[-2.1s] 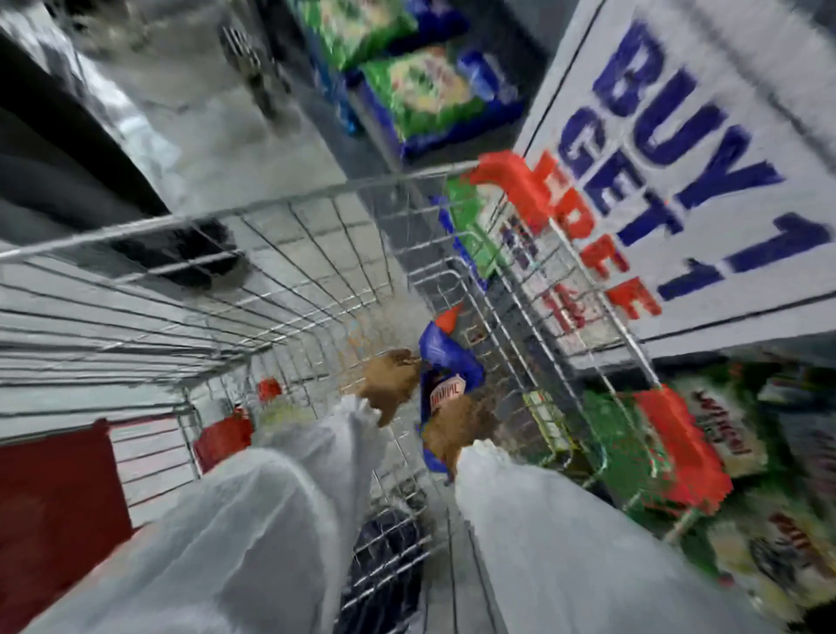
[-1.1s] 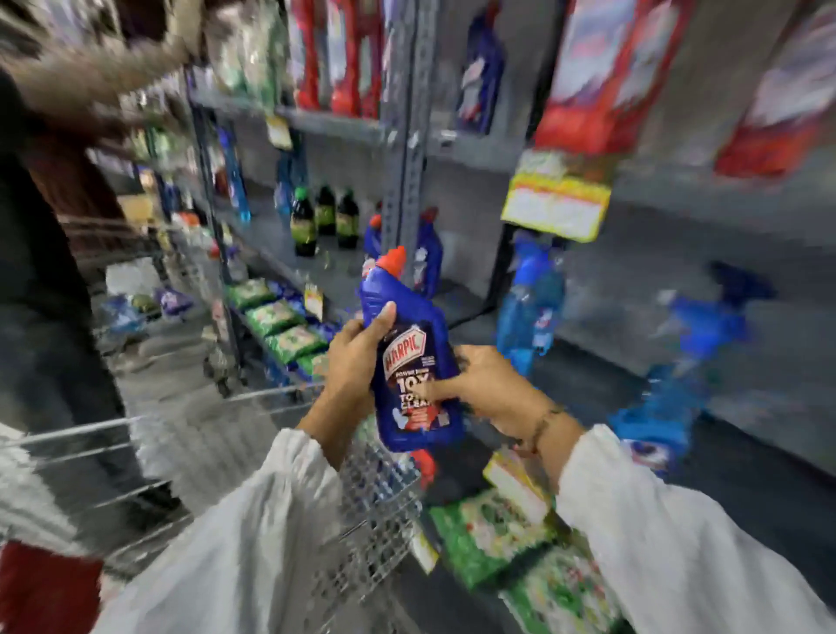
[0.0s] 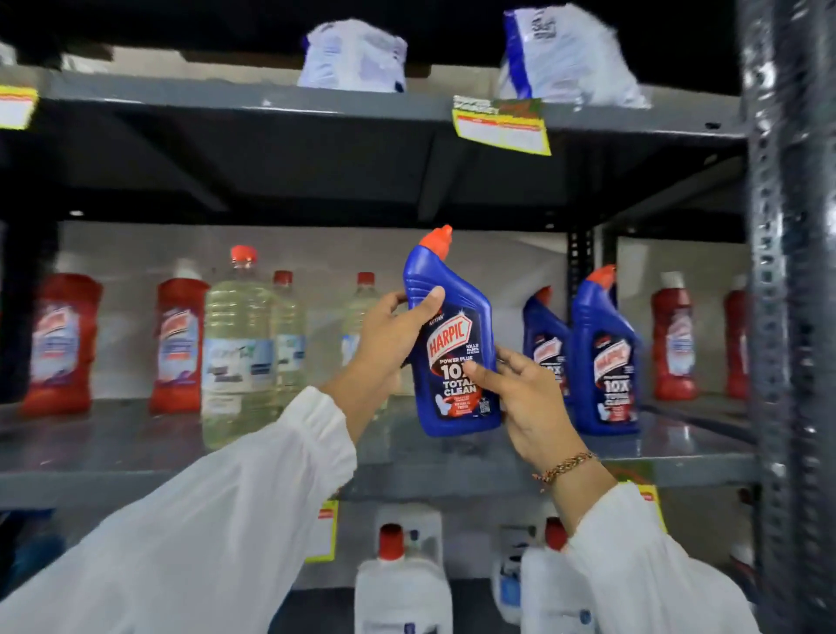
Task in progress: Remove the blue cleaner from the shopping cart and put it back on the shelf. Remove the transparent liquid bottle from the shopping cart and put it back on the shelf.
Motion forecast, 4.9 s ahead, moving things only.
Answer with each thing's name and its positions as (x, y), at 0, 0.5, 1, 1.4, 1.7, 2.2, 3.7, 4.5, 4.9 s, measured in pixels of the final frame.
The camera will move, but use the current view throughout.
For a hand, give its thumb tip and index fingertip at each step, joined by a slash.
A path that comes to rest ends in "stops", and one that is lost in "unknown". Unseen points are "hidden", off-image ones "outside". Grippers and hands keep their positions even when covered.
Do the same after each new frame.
blue Harpic toilet cleaner bottle: (451, 340) (501, 358) stops
clear liquid bleach bottle: hidden hidden hidden hidden hidden hidden (51, 513) (369, 351) (369, 350)
left hand: (441, 291)/(431, 296) (499, 320)/(487, 319) (360, 347)/(353, 332) outside unknown
right hand: (459, 369)/(467, 347) (509, 382)/(511, 369) (416, 393)/(419, 357) outside unknown

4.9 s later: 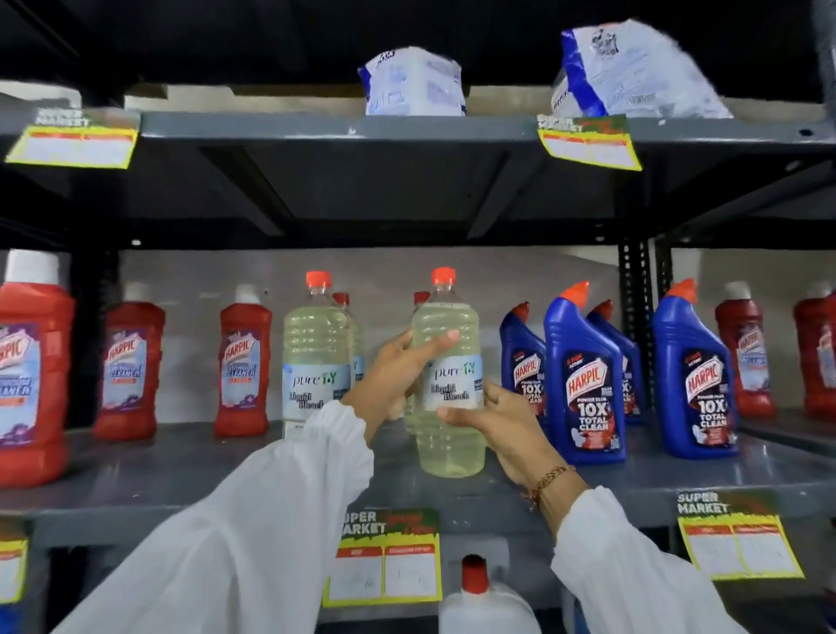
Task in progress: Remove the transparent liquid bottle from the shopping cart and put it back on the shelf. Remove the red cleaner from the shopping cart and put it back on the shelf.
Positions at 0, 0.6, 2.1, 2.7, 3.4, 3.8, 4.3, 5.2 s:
red Harpic bathroom cleaner bottle: hidden hidden hidden outside (101, 452) (140, 363) (192, 374) (203, 368)
red Harpic bathroom cleaner bottle: (26, 374) (26, 374) (26, 374) (26, 374) (26, 374) (26, 374) (26, 374) (52, 366)
left hand: (462, 338)/(454, 335) outside unknown
right hand: (435, 425)/(448, 394) outside unknown

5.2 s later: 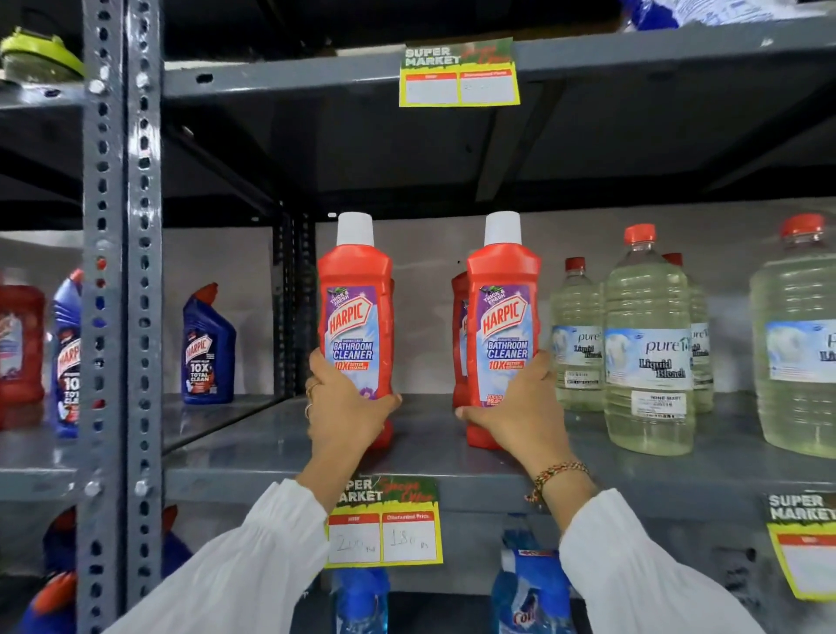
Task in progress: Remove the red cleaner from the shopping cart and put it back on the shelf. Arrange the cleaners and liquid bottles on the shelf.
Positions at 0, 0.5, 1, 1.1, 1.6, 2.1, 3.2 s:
clear liquid bleach bottle: (802, 340) (802, 340) (802, 340) (802, 340) (778, 335) (802, 337) outside
red Harpic bathroom cleaner bottle: (354, 329) (356, 330) (375, 332) (375, 332) (375, 332) (375, 332) hidden
clear liquid bleach bottle: (648, 342) (648, 342) (648, 342) (648, 342) (643, 337) (676, 338) outside
left hand: (399, 395)/(324, 353) (403, 387)/(320, 352) (647, 356)/(571, 307) (721, 378)/(633, 323) (699, 415)/(648, 375) (721, 387)/(624, 330) outside
right hand: (452, 410)/(525, 351) (457, 398)/(537, 349) (709, 357)/(707, 329) (763, 362)/(816, 296) (769, 412)/(818, 353) (812, 380)/outside outside

